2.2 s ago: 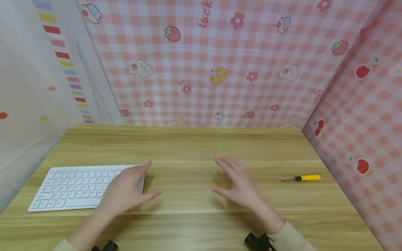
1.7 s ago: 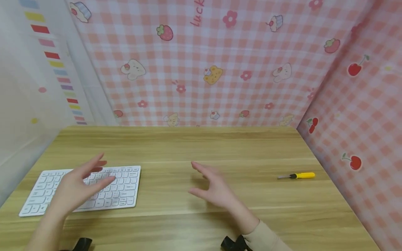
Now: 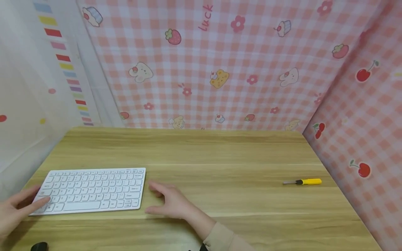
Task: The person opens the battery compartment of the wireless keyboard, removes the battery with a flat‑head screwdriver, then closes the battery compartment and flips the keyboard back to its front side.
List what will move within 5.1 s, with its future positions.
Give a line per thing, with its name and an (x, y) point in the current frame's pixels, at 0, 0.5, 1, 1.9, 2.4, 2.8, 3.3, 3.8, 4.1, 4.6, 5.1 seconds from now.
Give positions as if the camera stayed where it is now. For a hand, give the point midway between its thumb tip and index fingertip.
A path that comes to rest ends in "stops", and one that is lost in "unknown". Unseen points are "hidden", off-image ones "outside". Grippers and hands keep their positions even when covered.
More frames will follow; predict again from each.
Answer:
white wireless keyboard: (91, 190) (107, 188) (141, 185) (190, 184) (202, 184) (202, 182) stops
left hand: (48, 186) (67, 187) (99, 187) (147, 183) (159, 184) (159, 182) (158, 181) (158, 180) (165, 170) (203, 176) (223, 178)
right hand: (149, 192) (158, 185) (186, 179) (229, 178) (240, 176) stops

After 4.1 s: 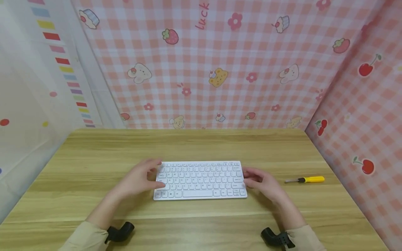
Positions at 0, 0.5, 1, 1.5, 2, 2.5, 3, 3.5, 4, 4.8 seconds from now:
white wireless keyboard: (200, 180) (200, 180) (200, 180) (200, 180) (200, 180) (199, 175) (202, 169) (201, 162) (203, 158) (212, 149)
left hand: (166, 170) (203, 175) (224, 177) (234, 178) (237, 179) (238, 169) (235, 149) (226, 139) (219, 134) (209, 123)
right hand: (241, 172) (242, 173) (242, 174) (242, 175) (246, 173) (247, 169) (236, 172) (235, 170) (229, 174) (223, 172)

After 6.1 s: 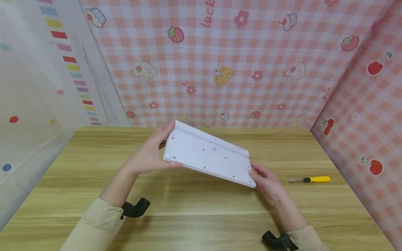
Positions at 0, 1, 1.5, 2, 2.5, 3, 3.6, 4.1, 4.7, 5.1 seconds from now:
white wireless keyboard: (210, 155) (206, 172) (202, 177) (201, 182) stops
small white battery cover: hidden (235, 154) (231, 159) (229, 164) stops
left hand: (179, 142) (165, 168) (162, 174) (160, 179) (160, 179) (159, 179) (160, 179) (161, 176) (188, 160) (197, 160)
right hand: (246, 166) (246, 168) (243, 172) (240, 176) (239, 176) (239, 177) (239, 176) (239, 175) (238, 170) (231, 165)

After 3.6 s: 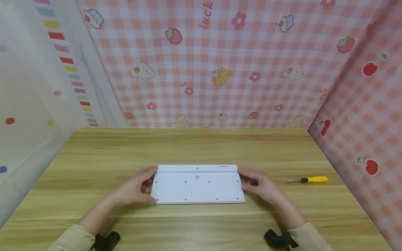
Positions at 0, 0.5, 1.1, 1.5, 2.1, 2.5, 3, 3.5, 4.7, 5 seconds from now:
left hand: (158, 180) (159, 177) (186, 161) (196, 161) (197, 165) stops
right hand: (237, 176) (237, 176) (236, 170) (229, 166) (224, 163) stops

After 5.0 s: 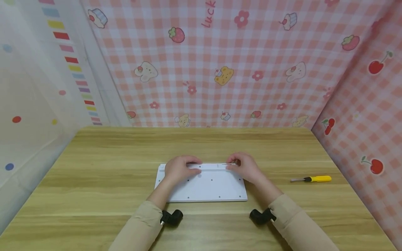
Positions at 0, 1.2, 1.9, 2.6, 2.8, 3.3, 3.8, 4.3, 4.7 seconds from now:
small white battery cover: (232, 165) (241, 160) (242, 160) (251, 161) stops
right hand: (225, 163) (240, 156) (241, 157) (250, 158) (251, 157) (244, 156) (260, 164) (293, 168) (301, 173)

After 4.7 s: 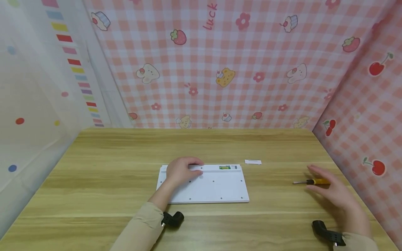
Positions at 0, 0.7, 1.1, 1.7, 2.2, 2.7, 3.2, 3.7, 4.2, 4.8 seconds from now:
yellow-handled flat-head screwdriver: (314, 182) (315, 183) (310, 181) (279, 171) (266, 170) (255, 164) (250, 162) (247, 157) (245, 157) (239, 155)
right hand: (302, 174) (305, 180) (301, 177) (276, 169) (267, 167) (257, 161) (251, 159) (249, 153) (246, 152) (237, 146)

